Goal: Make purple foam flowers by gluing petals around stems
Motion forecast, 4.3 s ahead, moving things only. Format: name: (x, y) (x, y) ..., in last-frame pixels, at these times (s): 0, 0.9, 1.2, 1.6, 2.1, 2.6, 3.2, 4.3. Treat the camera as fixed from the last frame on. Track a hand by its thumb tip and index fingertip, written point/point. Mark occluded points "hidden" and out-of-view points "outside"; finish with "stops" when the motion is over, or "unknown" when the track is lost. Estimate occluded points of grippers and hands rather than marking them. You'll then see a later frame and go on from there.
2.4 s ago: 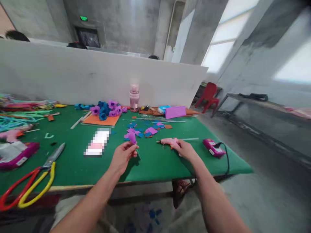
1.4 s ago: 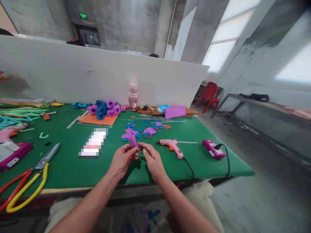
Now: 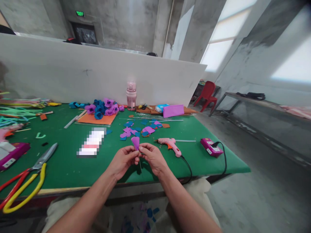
purple foam flower on a stem: (136, 143) (136, 144) (135, 142) (136, 143) (136, 144) (136, 144) (136, 152) (137, 141)
right hand: (139, 148)/(139, 147) (140, 146)/(141, 147) (139, 148)/(139, 146) (137, 149)/(139, 149) (143, 145)/(142, 146) (136, 152)/(136, 146) (138, 154)/(135, 150) (140, 149)/(138, 148)

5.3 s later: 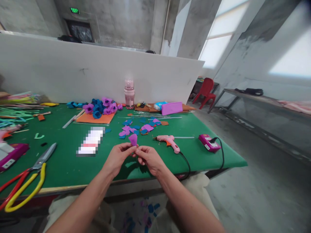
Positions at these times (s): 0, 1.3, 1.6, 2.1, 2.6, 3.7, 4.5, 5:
purple foam flower on a stem: (134, 140) (131, 138) (127, 135) (109, 129) (114, 131) (123, 135) (140, 151) (136, 140)
left hand: (138, 147)/(139, 148) (137, 147)/(135, 150) (133, 143)/(131, 147) (118, 135)/(117, 139) (122, 138)/(119, 143) (128, 141)/(128, 145) (139, 152)/(139, 153) (137, 147)/(136, 147)
right hand: (135, 150)/(134, 154) (134, 150)/(134, 152) (131, 155)/(133, 157) (121, 179)/(123, 187) (139, 153)/(135, 157) outside/(120, 226) (138, 151)/(137, 155) (136, 149)/(137, 142)

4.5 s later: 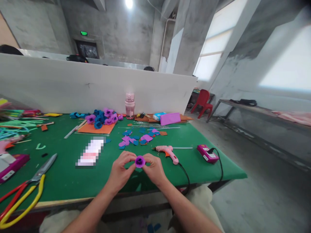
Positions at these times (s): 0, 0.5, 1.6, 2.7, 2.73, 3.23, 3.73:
purple foam flower on a stem: (139, 162) (136, 151) (141, 152) (139, 155) (139, 156) (140, 156) (135, 149)
left hand: (138, 163)/(139, 164) (137, 157)/(136, 158) (139, 160)/(139, 160) (132, 156)/(134, 155) (133, 156)/(135, 155) (134, 156)/(136, 156) (135, 155)/(134, 156)
right hand: (138, 162)/(137, 166) (136, 159)/(137, 152) (137, 159)/(139, 156) (144, 151)/(140, 149) (144, 151)/(140, 150) (144, 152)/(142, 153) (158, 147)/(159, 156)

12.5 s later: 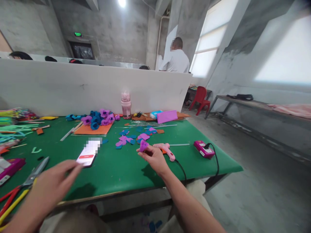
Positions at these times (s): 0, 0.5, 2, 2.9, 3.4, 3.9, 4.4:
purple foam flower on a stem: (143, 147) (139, 146) (113, 132) (111, 130) (114, 131) (118, 133) (121, 134)
left hand: (83, 166)/(80, 165) (142, 156)/(140, 154) (115, 140)/(115, 142) (114, 138)/(113, 139) (115, 140)/(116, 140) (118, 141)/(118, 143) (119, 142)/(120, 142)
right hand: (138, 154)/(136, 151) (139, 152)/(136, 152) (137, 134)/(136, 135) (129, 137)/(128, 138) (128, 132)/(128, 132) (138, 137)/(136, 134) (136, 139)/(136, 138)

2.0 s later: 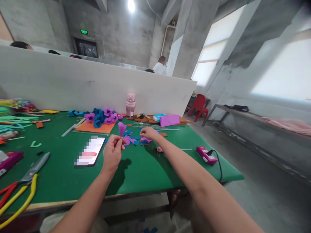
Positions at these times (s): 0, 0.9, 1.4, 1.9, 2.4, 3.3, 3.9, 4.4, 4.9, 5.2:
purple foam flower on a stem: (121, 130) (119, 129) (122, 129) (125, 132) (129, 133) (134, 140) (132, 139) (124, 136) (127, 138) (129, 140)
purple foam petal: hidden hidden hidden hidden hidden (146, 141) (145, 143) (140, 147) (137, 151) (135, 149)
blue foam petal: hidden hidden hidden hidden hidden (149, 140) (147, 140) (144, 144) (139, 146) (139, 145)
left hand: (124, 139)/(123, 141) (122, 137)/(120, 138) (123, 138)/(122, 139) (125, 141)/(125, 142) (127, 141)/(126, 142) (132, 146)/(132, 147) (133, 148)/(132, 148) (134, 146)/(132, 144) unknown
right hand: (141, 135)/(140, 136) (132, 137)/(131, 138) (132, 132)/(131, 132) (142, 138)/(139, 135) (141, 140)/(141, 139) (151, 142)/(153, 144) (149, 142)/(150, 144) (145, 146)/(146, 148) (140, 146)/(140, 147) (140, 140)/(140, 140)

